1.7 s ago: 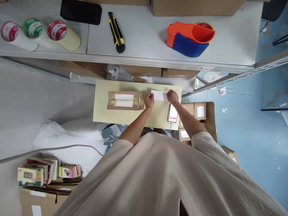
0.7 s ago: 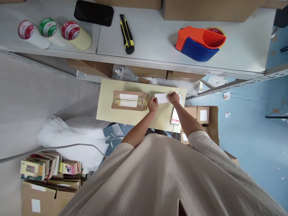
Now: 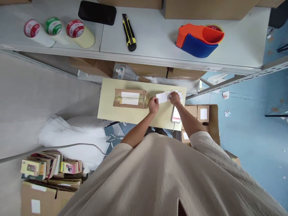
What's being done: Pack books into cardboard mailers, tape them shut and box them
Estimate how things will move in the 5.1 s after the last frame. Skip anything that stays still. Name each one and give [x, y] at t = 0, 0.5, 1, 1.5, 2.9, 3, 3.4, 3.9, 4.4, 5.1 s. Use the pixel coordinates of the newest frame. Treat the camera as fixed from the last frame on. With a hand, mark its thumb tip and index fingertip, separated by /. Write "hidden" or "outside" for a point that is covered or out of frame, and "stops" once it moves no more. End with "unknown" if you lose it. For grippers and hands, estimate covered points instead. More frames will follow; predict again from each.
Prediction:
white shipping label: [162, 97] [158, 94] [140, 96] [116, 99] [109, 99] [108, 99] [114, 101] [115, 91] [96, 92] [93, 98]
white label backing paper: hidden hidden hidden hidden hidden hidden hidden [102, 94] [68, 100] hidden
left hand: [158, 98]/[157, 101] [153, 94]/[152, 94] [142, 96]/[142, 96] [116, 94]/[116, 99] [108, 92]/[111, 98] [108, 92]/[111, 98] [113, 96]/[112, 100] [96, 94]/[94, 97] [70, 105]/[70, 108] [91, 96]/[90, 96]
right hand: [170, 98]/[170, 95] [169, 95]/[168, 95] [136, 95]/[143, 96] [111, 100]/[118, 99] [99, 99]/[111, 98] [98, 99]/[110, 98] [108, 97]/[117, 99] unknown

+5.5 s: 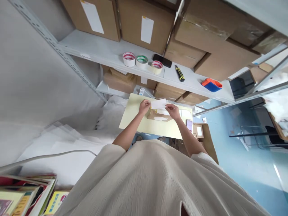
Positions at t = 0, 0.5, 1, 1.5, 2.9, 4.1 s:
white shipping label: [159, 104] [163, 108] [162, 110] [162, 110] [162, 110] [170, 125]
taped cardboard mailer: [160, 114] [160, 114] [160, 114] [162, 112] [162, 112] [171, 127]
left hand: [150, 104]/[149, 102] [156, 108]/[156, 105] [154, 109]/[157, 108] [155, 110]/[158, 108] [153, 112]/[149, 105] [159, 133]/[157, 124]
right hand: [165, 107]/[166, 107] [170, 113]/[169, 111] [168, 114]/[166, 112] [168, 114]/[166, 112] [171, 113]/[173, 113] [181, 130]/[180, 128]

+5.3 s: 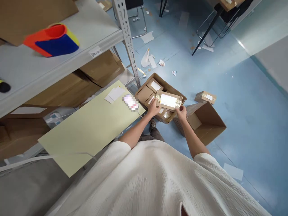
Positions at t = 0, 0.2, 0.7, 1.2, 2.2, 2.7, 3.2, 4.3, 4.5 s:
white shipping label: [168, 100] [172, 93] [171, 90] hidden hidden hidden hidden hidden hidden
taped cardboard mailer: [169, 101] [172, 95] [170, 97] [171, 96] [168, 95] [169, 93] [169, 96] stops
left hand: [159, 107]/[159, 98] [162, 100]/[163, 90] [166, 93]/[164, 84] [168, 100]/[166, 91] [165, 101]/[164, 95] [159, 99]/[160, 92] [126, 124]/[122, 115] [94, 213]/[87, 215] outside
right hand: [175, 108]/[179, 105] [177, 102]/[181, 99] [176, 97]/[176, 99] [173, 100]/[176, 97] [171, 101]/[173, 98] [169, 100]/[169, 99] [134, 114]/[134, 110] [79, 201]/[81, 198] [86, 214]/[88, 210]

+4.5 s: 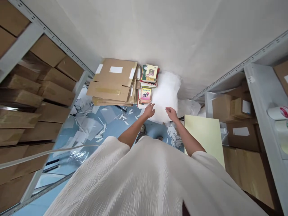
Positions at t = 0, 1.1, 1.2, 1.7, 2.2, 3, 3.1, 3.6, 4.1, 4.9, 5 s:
small yellow and pink book: [146, 95] [145, 94] [144, 94] [160, 96] [192, 134] [208, 150] [207, 150] [207, 150] [206, 150] [209, 143] [208, 143]
left hand: [154, 110]/[155, 104] [144, 101]/[145, 98] [144, 101]/[145, 98] [155, 101]/[157, 99] [187, 137]/[189, 134] [199, 147]/[200, 147] [199, 146]/[199, 146] [197, 148]/[199, 148] [196, 148]/[199, 149] [200, 138]/[202, 138] [199, 138]/[201, 138]
right hand: [165, 110]/[164, 109] [149, 100]/[149, 99] [149, 100]/[148, 99] [163, 102]/[164, 99] [189, 140]/[191, 136] [199, 157]/[200, 156] [198, 156]/[199, 156] [201, 153]/[199, 152] [201, 153]/[200, 153] [202, 148]/[200, 148] [201, 148]/[200, 148]

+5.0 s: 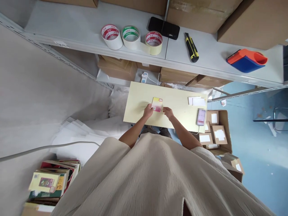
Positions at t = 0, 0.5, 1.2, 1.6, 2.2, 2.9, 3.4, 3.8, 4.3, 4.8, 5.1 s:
small yellow and pink book: [157, 104] [159, 105] [160, 105] [157, 104] [151, 100] [137, 91] stops
orange and blue tape dispenser: [247, 61] [247, 61] [247, 61] [247, 61] [247, 61] [247, 61] [247, 61] [247, 61] [242, 62] [239, 67] [210, 100]
left hand: [152, 108]/[153, 105] [156, 111]/[156, 107] [157, 104]/[159, 103] [153, 106]/[155, 104] [147, 114]/[149, 105] [138, 108]/[138, 98] [139, 105]/[137, 96] [157, 98]/[155, 88] [177, 100]/[176, 90] [179, 107]/[179, 99] [179, 110]/[178, 103]
right hand: [162, 109]/[162, 109] [162, 109]/[163, 108] [163, 105]/[162, 106] [161, 109]/[160, 108] [156, 114]/[152, 107] [143, 106]/[139, 98] [151, 110]/[149, 102] [186, 103]/[187, 96] [240, 75]/[249, 60] [240, 76]/[242, 70] [208, 108]/[207, 103]

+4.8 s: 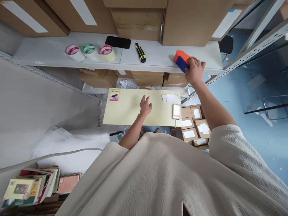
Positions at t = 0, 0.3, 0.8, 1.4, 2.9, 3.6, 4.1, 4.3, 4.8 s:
orange and blue tape dispenser: [184, 61] [173, 93] [166, 112] stops
white foam wrapping sheet: hidden hidden hidden hidden [91, 156] [91, 156] [95, 143] [105, 133] [135, 120]
left hand: [150, 104]/[149, 97] [151, 107]/[151, 102] [148, 113]/[148, 107] [141, 117]/[140, 112] [94, 162]/[92, 157] [92, 162]/[91, 156] [99, 149]/[97, 143] [107, 139]/[107, 133] [135, 123]/[135, 117]
right hand: [185, 68]/[187, 63] [173, 101]/[172, 97] [165, 118]/[163, 115] [156, 115]/[154, 114] [88, 147]/[84, 145] [90, 145]/[87, 144] [101, 134]/[97, 131] [113, 126]/[110, 122] [144, 114]/[140, 112]

